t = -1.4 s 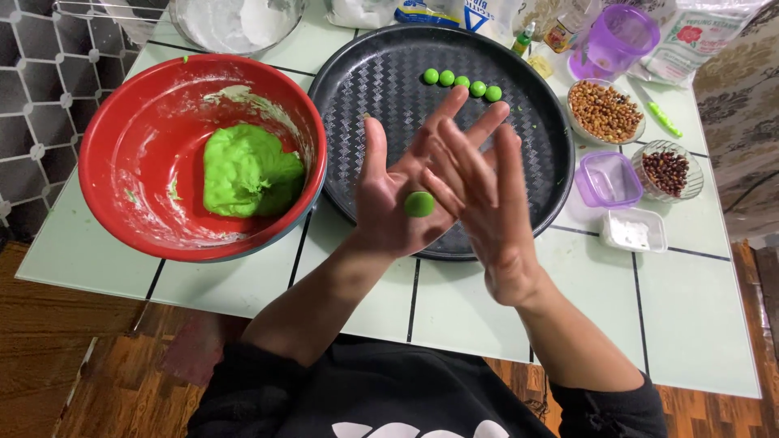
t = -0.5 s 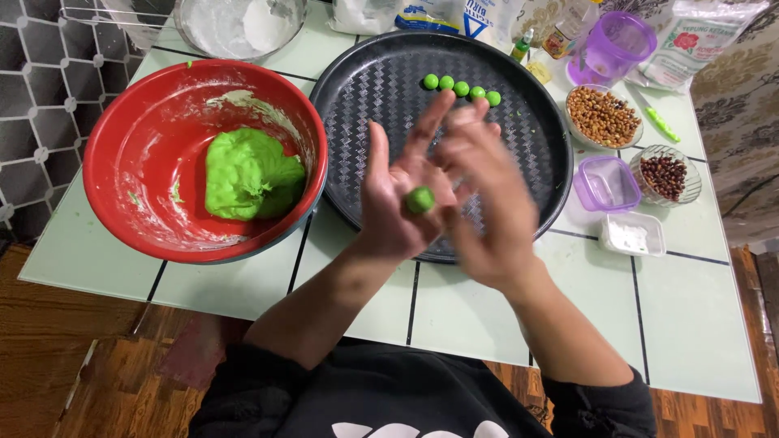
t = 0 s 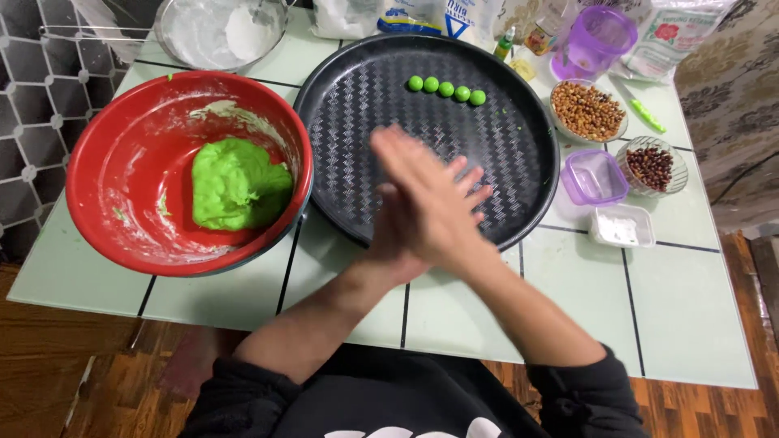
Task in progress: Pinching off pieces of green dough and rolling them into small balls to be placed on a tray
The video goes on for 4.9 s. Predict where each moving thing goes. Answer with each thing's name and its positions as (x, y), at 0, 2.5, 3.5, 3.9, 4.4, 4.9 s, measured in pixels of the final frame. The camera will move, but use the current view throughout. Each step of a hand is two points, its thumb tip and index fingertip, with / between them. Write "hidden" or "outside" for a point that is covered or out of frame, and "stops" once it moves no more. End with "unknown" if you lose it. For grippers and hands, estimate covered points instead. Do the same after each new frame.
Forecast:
left hand: (389, 169)/(443, 134) (330, 148)/(403, 122) (338, 151)/(402, 127) (347, 155)/(402, 123) (343, 159)/(397, 120) (346, 164)/(404, 123)
right hand: (386, 194)/(376, 146) (355, 221)/(345, 183) (353, 217)/(345, 169) (356, 207)/(350, 157) (388, 190)/(359, 138) (354, 166)/(373, 112)

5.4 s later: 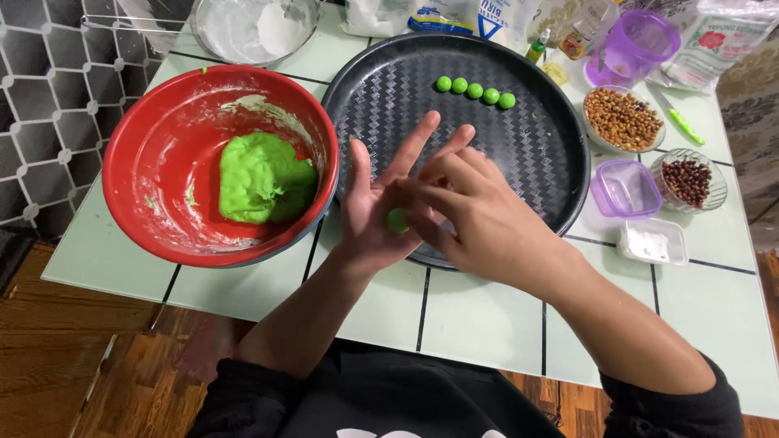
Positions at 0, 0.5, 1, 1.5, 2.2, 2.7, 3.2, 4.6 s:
small green dough ball: (398, 220) (407, 189) (454, 94) (429, 70) (428, 78) stops
left hand: (354, 142)/(434, 117) (360, 128)/(421, 109) (397, 150)/(427, 148) (420, 166)/(436, 172) (415, 168)/(430, 171) (414, 169)/(428, 172) (414, 169)/(428, 172) (423, 172)/(438, 176)
right hand: (407, 221)/(396, 195) (401, 205)/(404, 191) (449, 120)/(445, 101) (426, 83)/(421, 74) (422, 90)/(420, 83) (420, 87)/(420, 78) (437, 66)/(427, 68) (442, 114)/(427, 84)

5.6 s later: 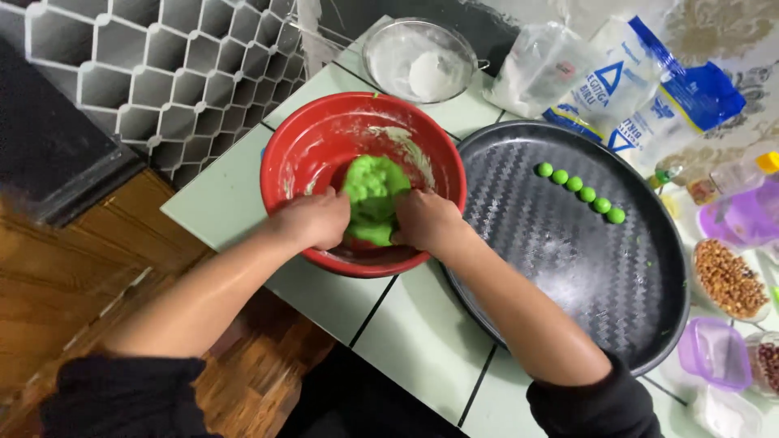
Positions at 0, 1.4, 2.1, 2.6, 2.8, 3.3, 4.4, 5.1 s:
piece of green dough: hidden (434, 187) (528, 203) (571, 269) (533, 275) (535, 273) (617, 281) (623, 245)
left hand: (332, 240)/(338, 210) (431, 217)/(424, 208) (509, 221)/(521, 187) (562, 262)/(555, 253) (533, 260)/(548, 253) (545, 315)/(556, 300) (607, 290)/(627, 272) (600, 248)/(602, 233)
right hand: (396, 231)/(406, 218) (438, 188)/(428, 175) (521, 220)/(538, 149) (571, 301)/(566, 225) (578, 283)/(578, 235) (518, 286)/(530, 272) (701, 368)/(699, 368) (663, 270)/(664, 249)

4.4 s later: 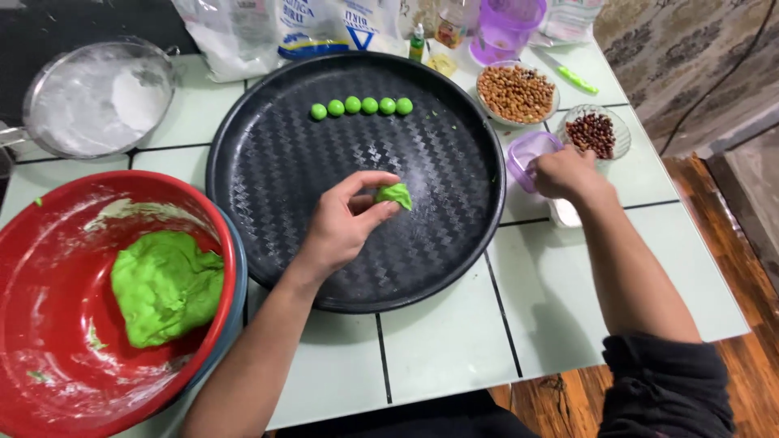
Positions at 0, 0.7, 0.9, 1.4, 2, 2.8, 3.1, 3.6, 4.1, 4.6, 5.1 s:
piece of green dough: (394, 195) (358, 170) (367, 179) (389, 168) (399, 165) (398, 184) (401, 173) (396, 164) (410, 165) (391, 185) (386, 180)
left hand: (395, 207)/(397, 179) (359, 178)/(356, 160) (366, 189)/(363, 164) (385, 183)/(386, 167) (377, 182)/(383, 163) (376, 189)/(380, 180) (375, 197)/(379, 190) (355, 176)/(357, 172) (369, 211)/(370, 207) (394, 195)/(393, 161) (369, 177)/(373, 166)
right hand: (540, 177)/(542, 177) (388, 175)/(368, 160) (368, 188)/(360, 167) (396, 162)/(389, 154) (418, 153)/(412, 138) (387, 185)/(381, 177) (411, 166)/(406, 151) (420, 153)/(417, 137) (419, 157)/(424, 135) (401, 173)/(401, 163) (397, 182)/(387, 161)

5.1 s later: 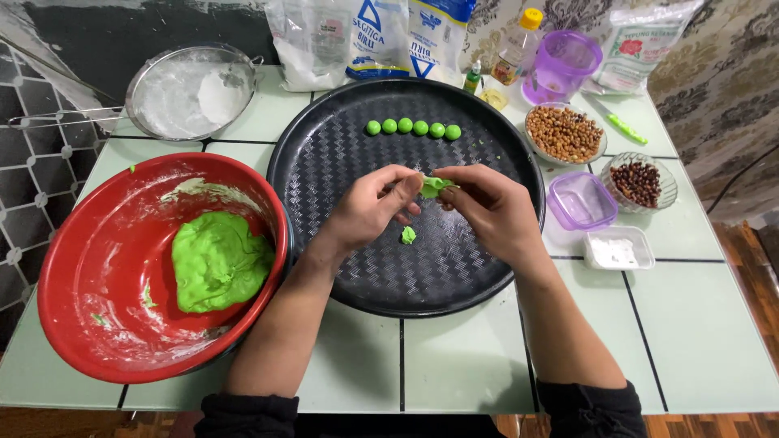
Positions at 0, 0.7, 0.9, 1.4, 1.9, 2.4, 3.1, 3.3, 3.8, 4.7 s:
piece of green dough: (435, 186) (439, 180) (433, 190) (433, 183) (441, 184) (437, 199) (427, 184) (432, 187) (435, 165) (421, 190)
left hand: (420, 180)/(422, 173) (429, 181)/(429, 163) (435, 195)/(437, 174) (422, 179)/(420, 166) (409, 174)/(437, 172) (430, 189)/(434, 188) (420, 186)/(419, 162) (427, 190)/(425, 167) (424, 174)/(429, 153) (423, 186)/(422, 174)
right hand: (444, 190)/(438, 169) (447, 184)/(458, 148) (442, 193)/(448, 165) (445, 188)/(440, 165) (465, 178)/(464, 157) (453, 182)/(449, 169) (437, 188)/(436, 167) (443, 186)/(443, 166) (437, 182)/(443, 166) (431, 204)/(425, 180)

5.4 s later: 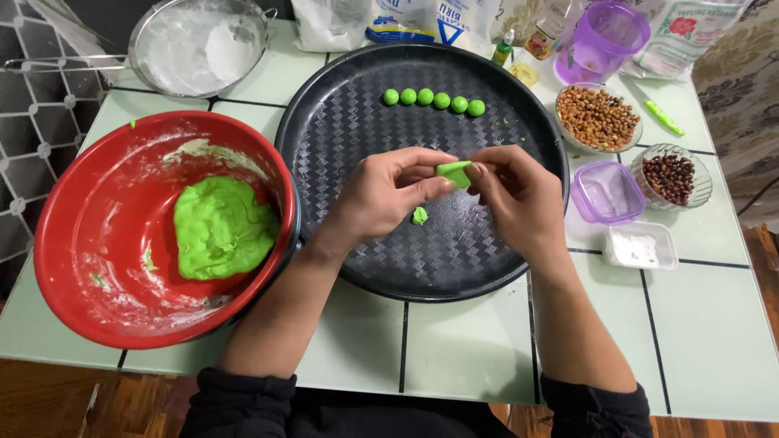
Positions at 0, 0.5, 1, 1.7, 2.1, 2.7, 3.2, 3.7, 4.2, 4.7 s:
left hand: (450, 182)/(458, 160) (434, 157)/(440, 145) (438, 165)/(445, 138) (453, 167)/(455, 156) (448, 159)/(448, 152) (446, 163)/(450, 169) (447, 170)/(449, 159) (445, 176)/(447, 151) (447, 172)/(446, 165) (442, 178)/(449, 162)
right hand: (471, 168)/(468, 157) (468, 167)/(463, 156) (465, 170)/(459, 159) (466, 165)/(469, 160) (471, 168)/(462, 156) (460, 175)/(458, 154) (465, 176)/(465, 156) (456, 176)/(455, 153) (459, 183)/(459, 165) (494, 157)/(495, 132)

